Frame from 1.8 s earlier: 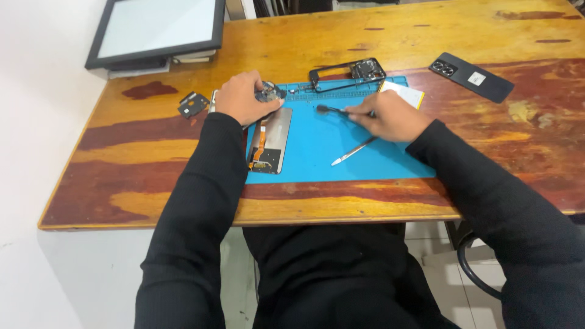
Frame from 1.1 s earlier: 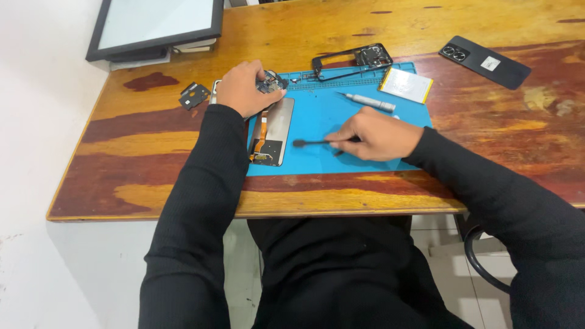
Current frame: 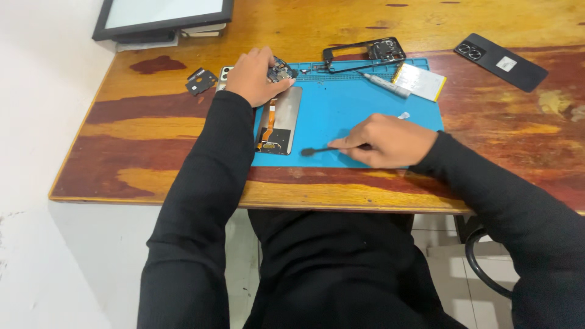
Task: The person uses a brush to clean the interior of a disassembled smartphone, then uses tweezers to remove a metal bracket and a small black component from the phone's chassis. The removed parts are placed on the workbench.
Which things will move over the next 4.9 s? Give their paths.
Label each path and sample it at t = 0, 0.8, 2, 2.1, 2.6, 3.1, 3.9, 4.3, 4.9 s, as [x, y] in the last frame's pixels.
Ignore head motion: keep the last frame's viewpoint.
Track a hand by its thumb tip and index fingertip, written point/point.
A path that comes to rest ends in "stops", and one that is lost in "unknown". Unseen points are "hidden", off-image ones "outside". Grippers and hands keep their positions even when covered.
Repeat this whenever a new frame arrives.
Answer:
black cleaning brush: [333, 148] [342, 126] [345, 120] [357, 104] [351, 117] [380, 106] [342, 133] [356, 106] [350, 124]
right hand: [352, 151]/[336, 148] [346, 115]/[349, 124] [352, 109]/[360, 117] [361, 91]/[377, 102] [356, 107]/[365, 110] [382, 90]/[394, 95] [345, 121]/[357, 127] [359, 88]/[371, 98] [354, 109]/[367, 118]

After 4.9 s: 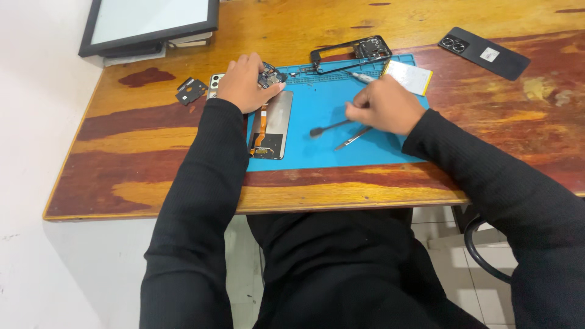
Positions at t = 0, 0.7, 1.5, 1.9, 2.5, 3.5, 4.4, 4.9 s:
black cleaning brush: [342, 123] [355, 102] [337, 143] [355, 119] [346, 114] [351, 99] [350, 90] [358, 125]
flat metal pry tool: [359, 134] [359, 134] [359, 134] [359, 134] [361, 133] [354, 118] [358, 92] [359, 108]
right hand: [345, 108]/[359, 116] [365, 90]/[369, 92] [343, 128]/[357, 131] [361, 110]/[372, 112] [363, 141]/[361, 131] [362, 118]/[360, 107] [357, 104]/[359, 91] [363, 118]/[372, 118]

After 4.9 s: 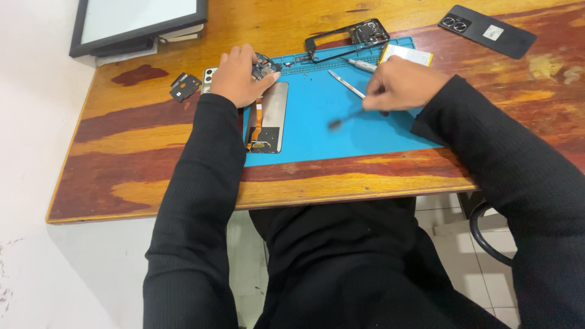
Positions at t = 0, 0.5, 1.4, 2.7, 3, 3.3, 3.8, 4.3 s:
black cleaning brush: [357, 113] [376, 93] [391, 90] [395, 82] [389, 78] [382, 73] [377, 73] [394, 70]
right hand: [363, 106]/[372, 105] [387, 82]/[399, 80] [401, 77]/[415, 80] [398, 68]/[415, 62] unknown

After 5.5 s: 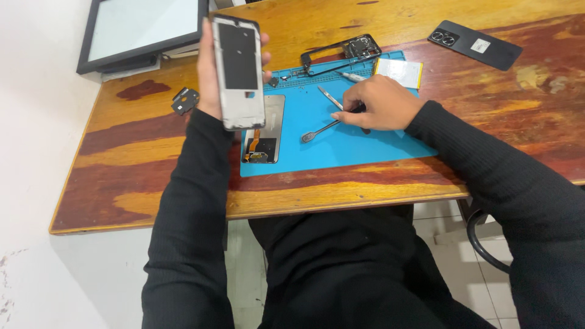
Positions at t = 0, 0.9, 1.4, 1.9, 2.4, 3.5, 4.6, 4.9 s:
black cleaning brush: [332, 124] [336, 121] [360, 74] [355, 84] stops
flat metal pry tool: [336, 104] [336, 104] [336, 104] [336, 104] [348, 105] [338, 123] hidden hidden
phone chassis with exposed circuit board: [239, 73] [292, 105] [298, 104] [298, 104] [294, 135] [296, 154] stops
left hand: [202, 11]/[259, 14] [301, 60]/[289, 46] [281, 47]/[306, 48] [311, 71]/[305, 45] [319, 103]/[316, 92] [329, 125]/[322, 116] stops
right hand: [334, 119]/[350, 115] [336, 117]/[351, 113] [360, 74]/[364, 68] [347, 95]/[355, 82] [346, 108]/[346, 102] [334, 132]/[356, 133] stops

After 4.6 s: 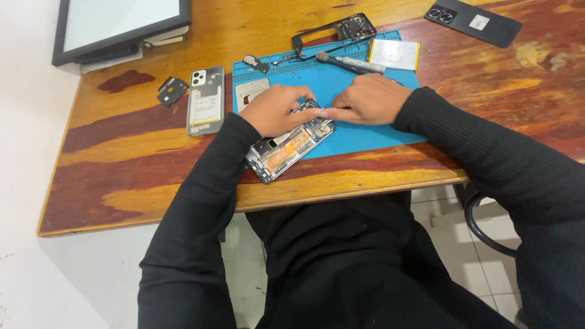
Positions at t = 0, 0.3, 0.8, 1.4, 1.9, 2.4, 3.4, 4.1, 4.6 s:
flat metal pry tool: hidden hidden [337, 101] [343, 94] [343, 93] [343, 93] [345, 100] [341, 83] [349, 83]
phone chassis with exposed circuit board: [289, 143] [290, 143] [293, 92] [299, 80] [301, 80] [300, 79] [306, 79] [308, 78] [316, 75]
left hand: [321, 114]/[314, 102] [323, 114]/[315, 102] [289, 40]/[287, 38] [309, 60]/[289, 31] [314, 77]/[291, 25] [313, 74]/[291, 33] [298, 63]/[297, 27] [317, 79]/[301, 36] [320, 76]/[311, 43]
right hand: [324, 119]/[348, 117] [327, 115]/[350, 116] [329, 124]/[333, 89] [332, 106]/[314, 54] [334, 102]/[315, 61] [335, 100]/[315, 62] [331, 105]/[315, 60] [327, 85]/[330, 82] [338, 87]/[341, 82]

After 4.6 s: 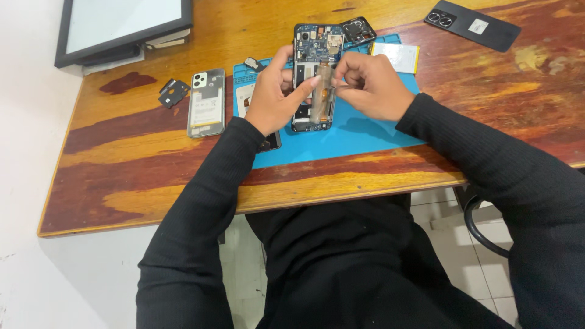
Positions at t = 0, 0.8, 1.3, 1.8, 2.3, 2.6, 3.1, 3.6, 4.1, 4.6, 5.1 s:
flat metal pry tool: [349, 86] [352, 86] [333, 101] [332, 97] [343, 77] [350, 76] [361, 73] [357, 75] [343, 93] [343, 80] [343, 73]
phone chassis with exposed circuit board: [316, 78] [322, 76] [318, 75] [325, 74] [323, 74] [326, 74] [332, 75] [329, 74] stops
left hand: [320, 79]/[311, 46] [323, 82]/[329, 74] [322, 88]/[326, 73] [325, 91]/[330, 72] [324, 93]/[326, 74] [327, 96]/[331, 74] [328, 100]/[334, 72] [328, 100]/[332, 73] [327, 100]/[327, 76] [328, 97]/[331, 74] [329, 99]/[332, 70]
right hand: [338, 90]/[341, 85] [337, 90]/[347, 92] [323, 110]/[334, 113] [330, 104]/[336, 111] [326, 85]/[331, 101] [330, 86]/[342, 104] [336, 86]/[355, 102] [333, 87]/[349, 103] [329, 93]/[339, 94] [333, 88]/[332, 91] [332, 87]/[327, 90]

